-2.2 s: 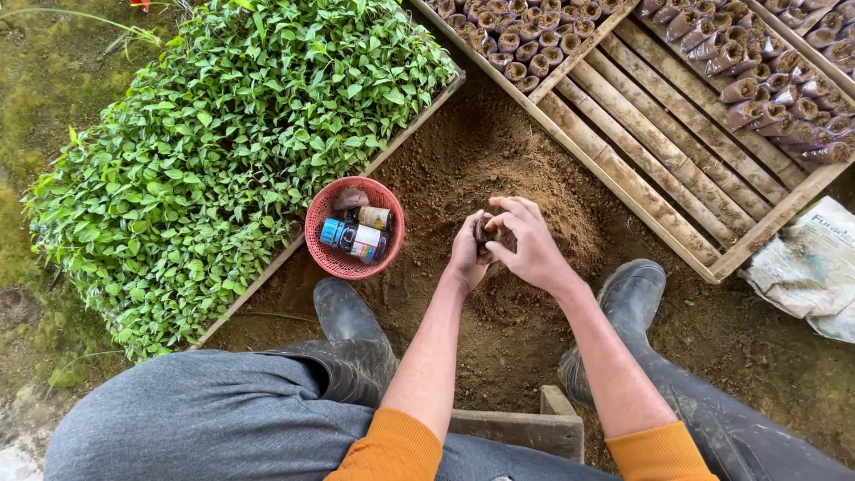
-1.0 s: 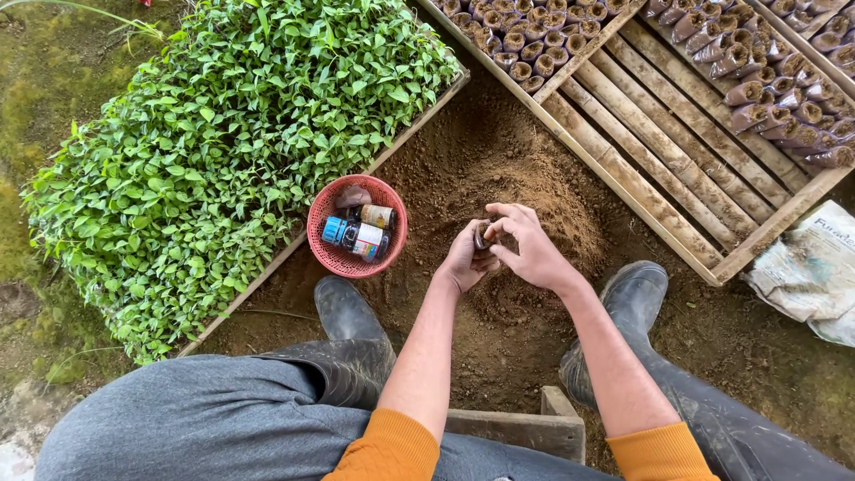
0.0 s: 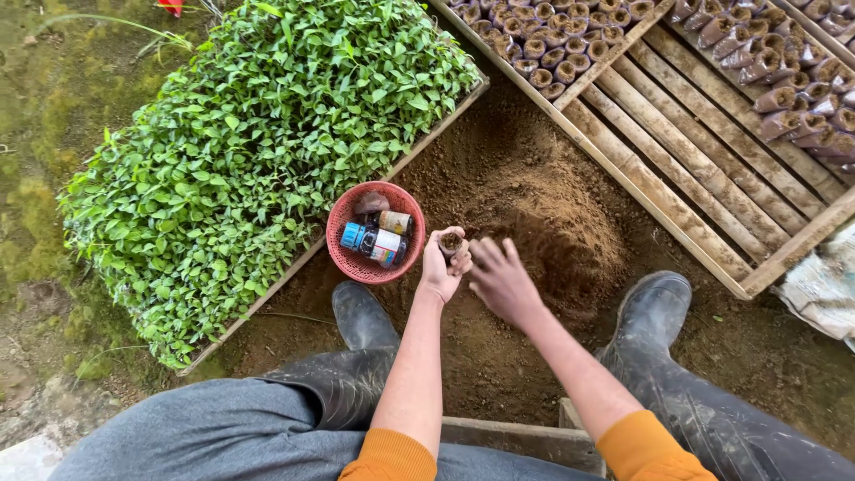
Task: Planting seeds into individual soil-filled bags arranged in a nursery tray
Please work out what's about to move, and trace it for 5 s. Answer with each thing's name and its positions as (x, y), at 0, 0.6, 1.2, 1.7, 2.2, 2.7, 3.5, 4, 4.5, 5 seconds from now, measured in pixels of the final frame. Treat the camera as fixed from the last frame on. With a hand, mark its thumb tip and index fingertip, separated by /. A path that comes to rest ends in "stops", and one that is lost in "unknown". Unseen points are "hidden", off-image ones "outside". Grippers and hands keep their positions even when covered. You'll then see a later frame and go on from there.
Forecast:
small soil-filled plastic bag: (450, 246) (466, 254) (498, 249) (498, 255) (499, 253) (495, 252) (499, 249) (488, 245) (464, 248) (497, 249)
left hand: (451, 231)/(463, 234) (465, 238)/(472, 251) (497, 227)/(510, 237) (499, 232)/(511, 244) (496, 234)/(502, 247) (495, 235)/(501, 249) (499, 231)/(502, 249) (486, 226)/(493, 241) (464, 228)/(468, 247) (496, 231)/(506, 244)
right hand: (476, 283)/(466, 263) (509, 253)/(502, 248) (508, 262)/(507, 236) (494, 271)/(492, 245) (498, 246)/(504, 241) (518, 232)/(519, 236) (506, 237)/(505, 241) (516, 232)/(516, 225) (517, 269)/(503, 260) (501, 262)/(507, 229)

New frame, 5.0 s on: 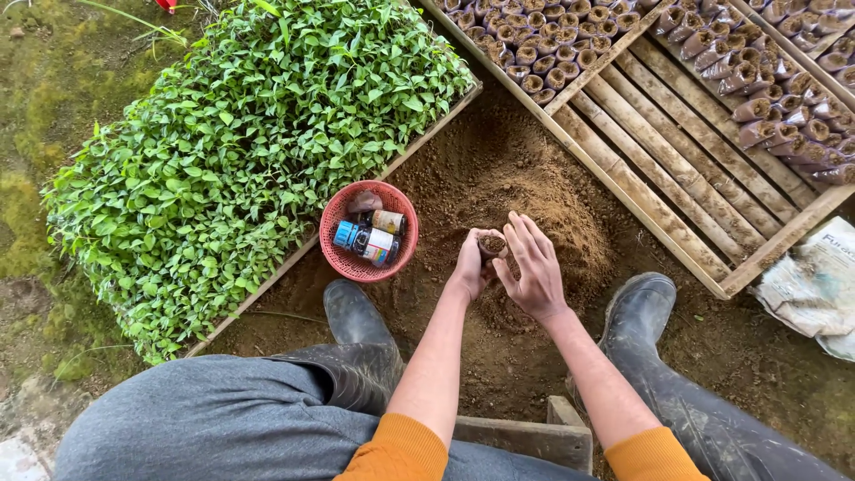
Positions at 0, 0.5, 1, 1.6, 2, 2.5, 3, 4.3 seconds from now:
small soil-filled plastic bag: (490, 247) (491, 253) (485, 255) (485, 255) (484, 251) (500, 264) (771, 134) (738, 89)
left hand: (489, 229)/(499, 242) (495, 235)/(500, 247) (487, 235)/(501, 243) (481, 240)/(494, 246) (479, 236)/(491, 244) (465, 226)/(517, 251) (549, 303)/(491, 247) (525, 325)/(476, 258)
right hand: (494, 259)/(500, 226) (486, 270)/(486, 242) (484, 263)/(484, 244) (483, 264)/(483, 249) (484, 264)/(483, 233) (491, 276)/(492, 257) (743, 169)/(748, 160) (718, 104)/(730, 93)

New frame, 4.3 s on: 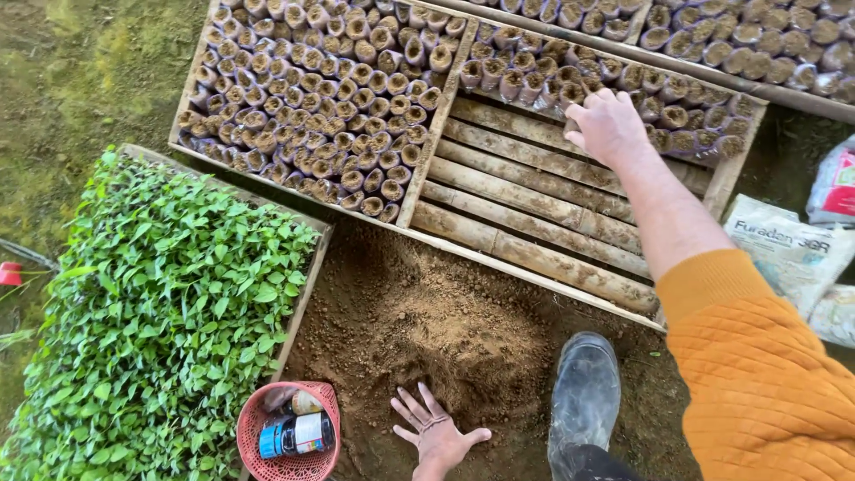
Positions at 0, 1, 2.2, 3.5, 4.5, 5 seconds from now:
dark bottle with blue cap: (295, 436) (295, 436) (295, 436) (295, 436) (290, 448) (286, 455)
left hand: (494, 435)/(417, 386) (493, 435)/(416, 387) (492, 441)/(416, 388) (368, 419)/(383, 403) outside/(261, 477) (278, 468)/(268, 458)
right hand: (565, 137)/(571, 118) (574, 128)/(585, 120) (641, 125)/(649, 90) (452, 413)/(415, 404) (310, 460)/(280, 421) (317, 457)/(294, 421)

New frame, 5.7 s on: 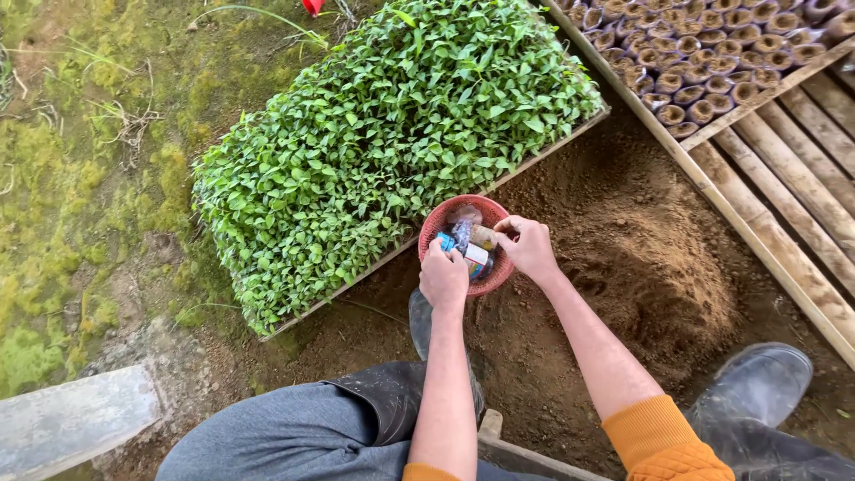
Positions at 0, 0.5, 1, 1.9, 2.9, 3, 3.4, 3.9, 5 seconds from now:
small clear purple-tinted plastic bag: (497, 235) (600, 251) (627, 249) (667, 263) (633, 271) (628, 272) (622, 273) (617, 264) (561, 302)
left hand: (453, 252)/(442, 240) (480, 234)/(478, 235) (620, 263)/(621, 248) (671, 248)/(649, 222) (635, 266)/(612, 242) (632, 265)/(611, 239) (628, 267)/(600, 240) (626, 268)/(602, 242) (587, 347)/(570, 323)
right hand: (497, 237)/(495, 231) (592, 254)/(593, 248) (632, 247)/(633, 244) (677, 260)/(676, 261) (637, 268)/(638, 269) (632, 270)/(634, 270) (627, 266)/(626, 267) (622, 265)/(615, 263) (586, 297)/(582, 281)

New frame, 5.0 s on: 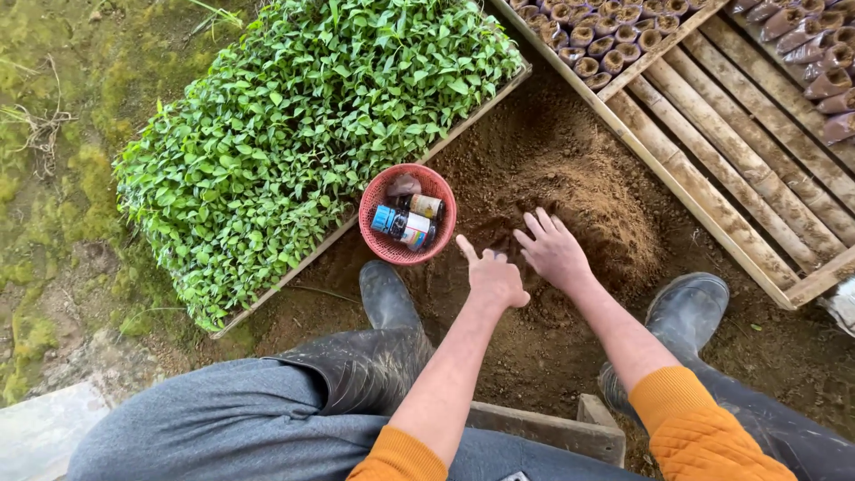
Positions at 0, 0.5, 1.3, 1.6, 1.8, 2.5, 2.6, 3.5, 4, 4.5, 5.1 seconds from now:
small clear purple-tinted plastic bag: (497, 254) (536, 239) (508, 244) (516, 245) (519, 244) (514, 245) (514, 245) (485, 227) (487, 234) (507, 248) (515, 247)
left hand: (523, 293)/(509, 273) (539, 276)/(542, 261) (509, 279)/(509, 267) (517, 286)/(517, 274) (520, 287)/(521, 273) (520, 288)/(516, 275) (521, 288)/(517, 275) (496, 251)/(499, 251) (496, 257)/(500, 257) (509, 276)/(507, 274) (516, 274)/(520, 264)
right hand: (523, 249)/(519, 234) (540, 232)/(535, 219) (524, 308)/(511, 284) (548, 230)/(545, 227) (533, 231)/(533, 233) (618, 214)/(614, 217) (653, 223)/(649, 234) (540, 326)/(538, 298) (523, 275)/(528, 260) (536, 261)/(520, 245) (542, 249)/(525, 241)

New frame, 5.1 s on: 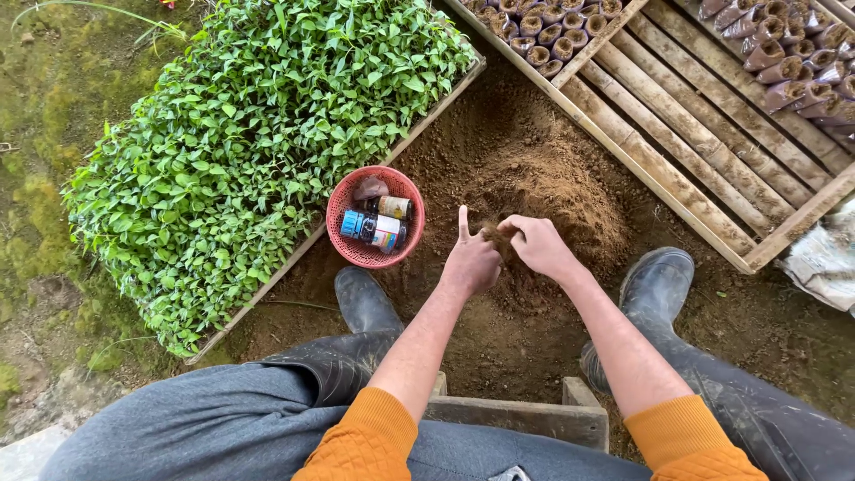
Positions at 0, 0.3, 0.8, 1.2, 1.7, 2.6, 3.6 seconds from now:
small clear purple-tinted plastic bag: (489, 238) (484, 238) (460, 233) (474, 242) (497, 226) (466, 233) (498, 232)
left hand: (492, 265)/(495, 254) (489, 268)/(486, 257) (470, 266)/(466, 254) (476, 270)/(476, 265) (502, 256)/(504, 249) (472, 259)/(476, 255) (495, 257)/(504, 258)
right hand: (515, 237)/(497, 231) (516, 243)/(497, 234) (483, 279)/(469, 258) (518, 247)/(504, 243) (541, 225)/(528, 219) (494, 252)/(491, 240) (515, 235)/(499, 226)

